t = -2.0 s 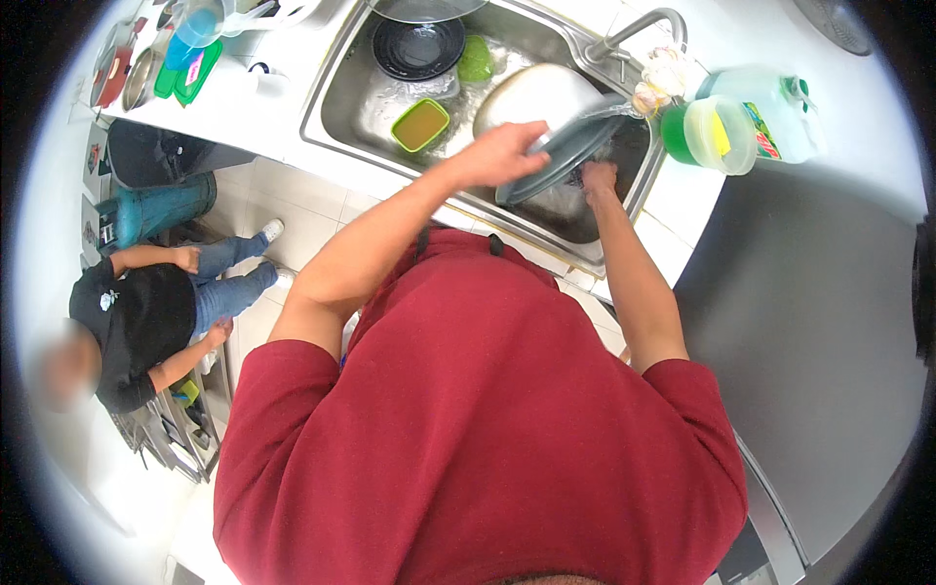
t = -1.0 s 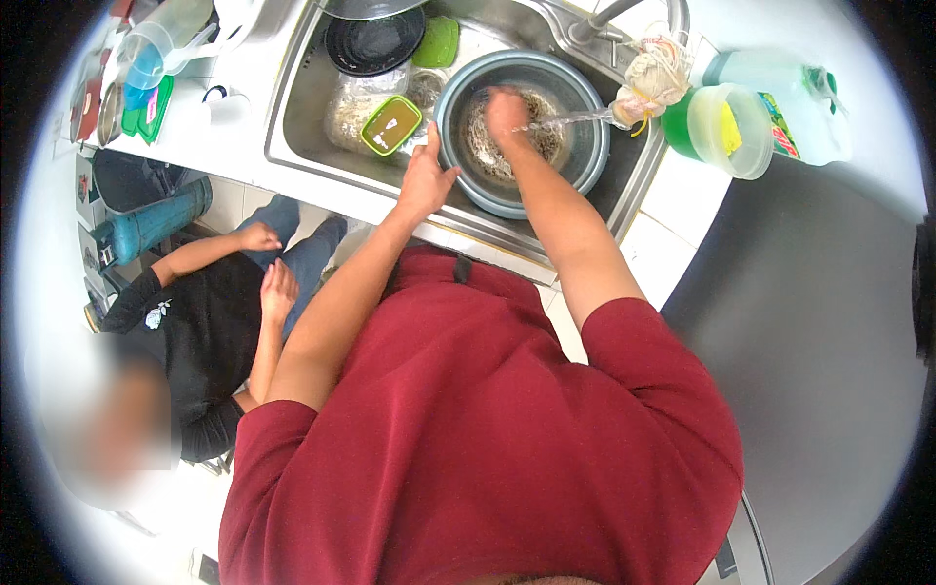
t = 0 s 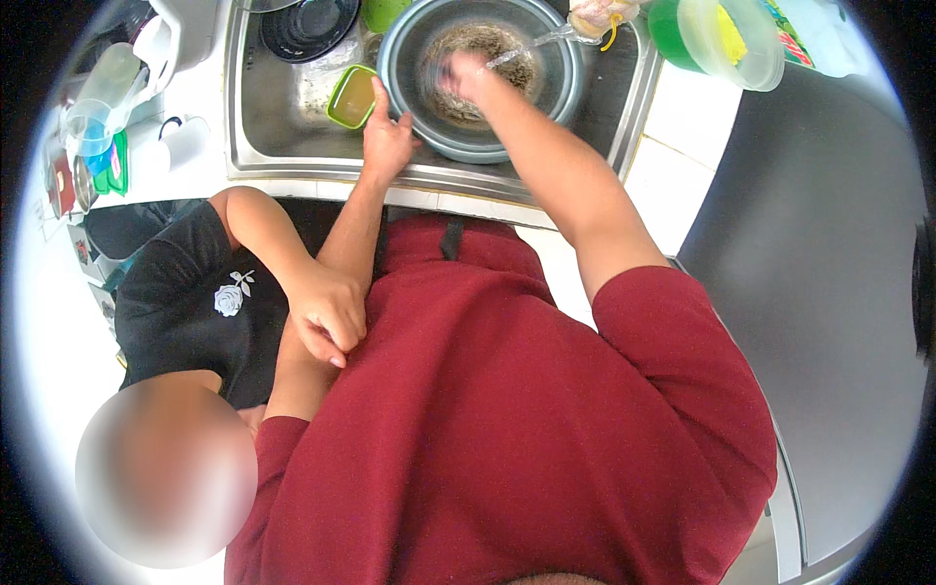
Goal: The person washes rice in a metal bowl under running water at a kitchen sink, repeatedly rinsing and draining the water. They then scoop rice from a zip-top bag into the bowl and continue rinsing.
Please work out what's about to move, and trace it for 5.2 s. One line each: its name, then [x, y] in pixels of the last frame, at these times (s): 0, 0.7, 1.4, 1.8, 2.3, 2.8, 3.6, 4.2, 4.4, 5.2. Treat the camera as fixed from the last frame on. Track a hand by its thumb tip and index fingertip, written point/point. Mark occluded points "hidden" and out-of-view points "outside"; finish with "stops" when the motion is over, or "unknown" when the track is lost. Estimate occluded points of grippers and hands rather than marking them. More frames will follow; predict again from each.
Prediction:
large gray metal bowl: [481, 73] [470, 68] [495, 72] [502, 72] [502, 73] [502, 75] stops
steel wool scrubber: hidden hidden [464, 78] [512, 34] [471, 44] [491, 40] [521, 36] [506, 108] [553, 54] hidden
left hand: [410, 115]/[376, 82] [397, 106]/[365, 78] [417, 102]/[389, 80] [428, 97]/[399, 73] [430, 95]/[400, 71] [430, 90]/[399, 64] stops
right hand: [442, 56]/[433, 58] [464, 99]/[468, 93] [456, 103]/[452, 96] [507, 43]/[515, 28] [479, 48]/[463, 40] [463, 87]/[472, 88] [524, 45]/[530, 43] [514, 112]/[508, 108] [566, 81]/[560, 72] [515, 82]/[506, 69]

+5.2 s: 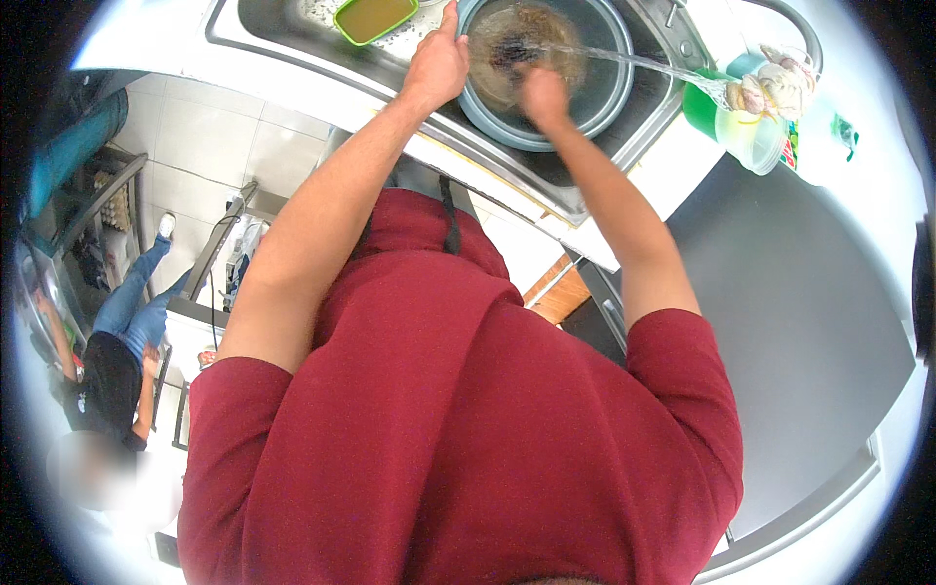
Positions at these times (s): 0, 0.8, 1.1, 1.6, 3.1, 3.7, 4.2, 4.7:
large gray metal bowl: [544, 66] [543, 63] [530, 38] [553, 51] [496, 14] [479, 3] [440, 22] [438, 32]
steel wool scrubber: hidden [492, 43] hidden hidden [590, 55] [581, 51] [589, 26] [607, 66]
left hand: [465, 37]/outside [468, 44]/[449, 25] [543, 54]/[524, 33] [553, 145]/[566, 131] [574, 55]/[555, 37] [563, 38]/[540, 21] [540, 24]/[517, 7] [536, 27]/[521, 9]
right hand: [518, 69]/[514, 54] [483, 58]/[488, 47] [522, 26]/[529, 15] [517, 79]/[517, 65] [587, 68]/[584, 57] [568, 40]/[562, 43] [588, 25]/[577, 15] [602, 87]/[600, 79]

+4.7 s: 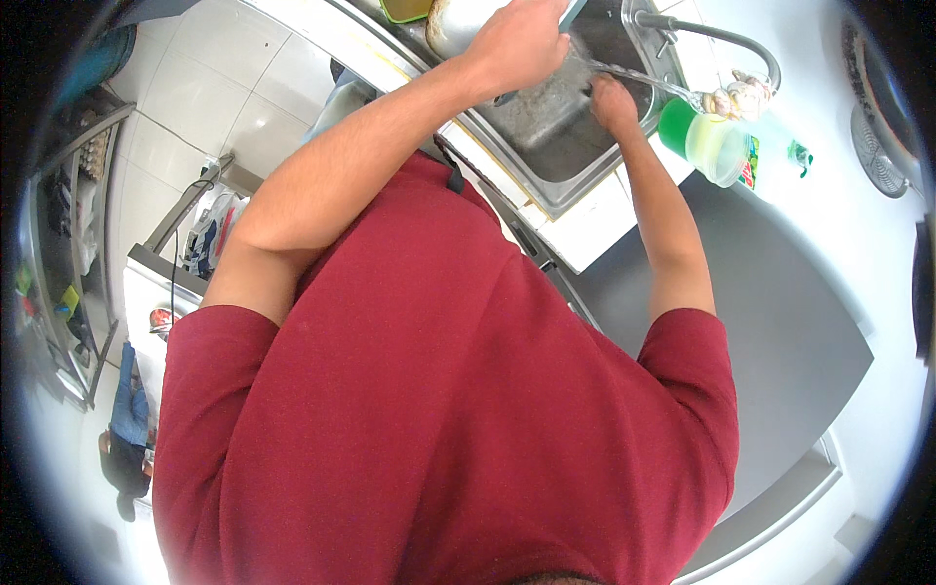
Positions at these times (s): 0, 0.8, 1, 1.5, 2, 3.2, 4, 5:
large gray metal bowl: [480, 20] [483, 12] [483, 14] [490, 13] [497, 10] [499, 4] [548, 71] [549, 79]
steel wool scrubber: [594, 89] [518, 146] [551, 106] [575, 60] [617, 93] hidden [566, 83] hidden
left hand: [561, 33]/[551, 18] [558, 23]/[545, 10] [558, 25]/[543, 12] [568, 33]/[546, 21] [565, 35]/[543, 23] [573, 30]/[548, 17] [504, 37]/[501, 30] [496, 47]/[490, 38]
right hand: [586, 107]/[585, 100] [527, 140]/[526, 141] [543, 133]/[541, 129] [586, 50]/[576, 50] [594, 106]/[599, 98] [562, 127]/[564, 124] [556, 86]/[569, 75] [526, 84]/[530, 72]

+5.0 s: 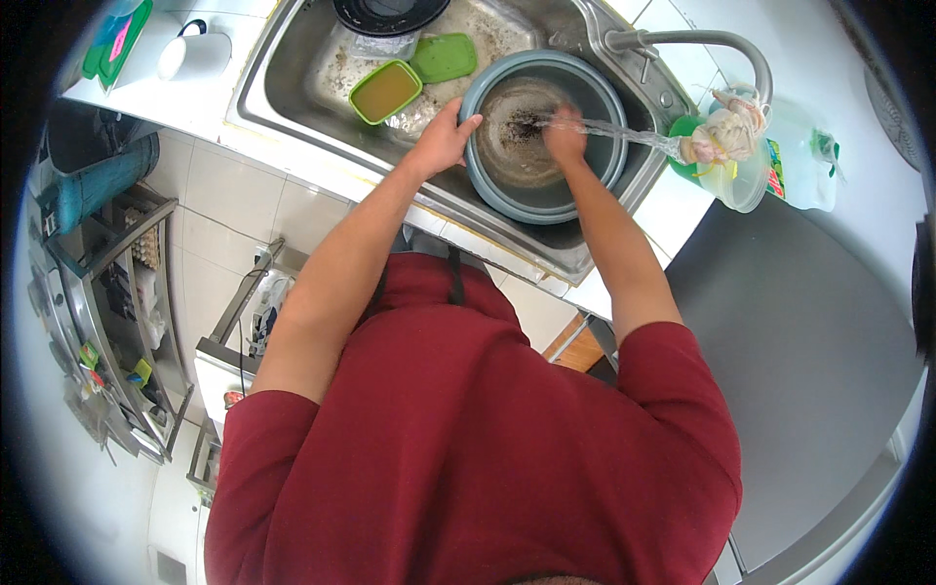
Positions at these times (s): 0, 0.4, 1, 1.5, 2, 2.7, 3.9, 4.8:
steel wool scrubber: hidden hidden [546, 135] [503, 131] [528, 128] [539, 108] hidden [519, 97]
right hand: [533, 135]/[534, 121] [519, 130]/[518, 128] [537, 139]/[536, 132] [515, 140]/[512, 134] [522, 135]/[523, 134] [536, 121]/[535, 114] [552, 153]/[556, 157] [513, 112]/[514, 103]

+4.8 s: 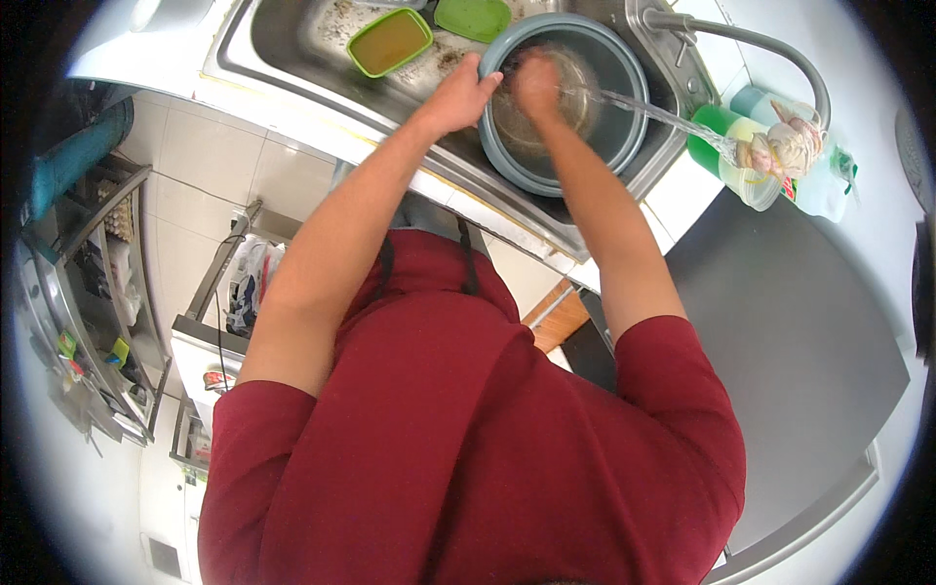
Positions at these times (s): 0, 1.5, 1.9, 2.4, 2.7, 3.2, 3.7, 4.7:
large gray metal bowl: [563, 105] [562, 68] [548, 56] [536, 45] [553, 66] [559, 102] [541, 96] [551, 102]
steel wool scrubber: [529, 60] hidden [613, 83] [601, 149] [630, 152] [648, 181] [543, 39] hidden
left hand: [502, 75]/[485, 74] [601, 165]/[591, 144] [616, 136]/[594, 113] [553, 48]/[522, 44] [486, 10]/[480, 8] [496, 47]/[503, 38] [504, 26]/[481, 48] [504, 36]/[493, 53]
right hand: [521, 74]/[522, 66] [546, 97]/[551, 82] [608, 109]/[602, 94] [600, 152]/[598, 138] [628, 159]/[640, 147] [649, 186]/[654, 178] [537, 36]/[530, 37] [486, 105]/[488, 109]

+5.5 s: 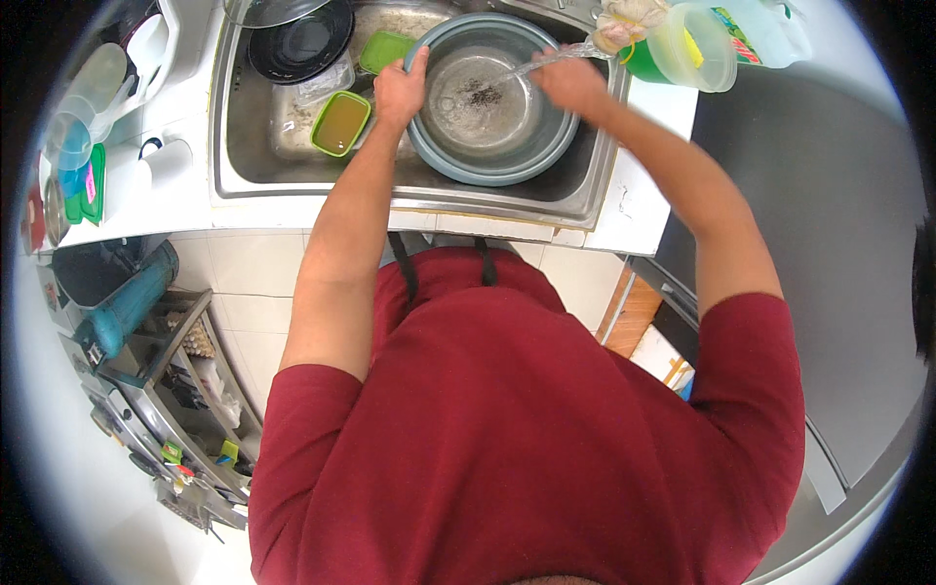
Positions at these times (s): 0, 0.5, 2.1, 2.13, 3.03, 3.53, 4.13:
steel wool scrubber: [538, 69] hidden [528, 140] [531, 142] [517, 54] [524, 66] [495, 97]
left hand: [426, 50]/[410, 69] [430, 58]/[416, 59] [496, 36]/[484, 15] [495, 35]/[483, 14] [486, 59]/[477, 42] [421, 93]/[417, 60] [447, 108]/[453, 69]
right hand: [540, 84]/[536, 78] [544, 108]/[543, 105] [523, 120]/[522, 117] [526, 122]/[524, 117] [530, 71]/[537, 61] [533, 98]/[537, 91] [525, 108]/[520, 94]

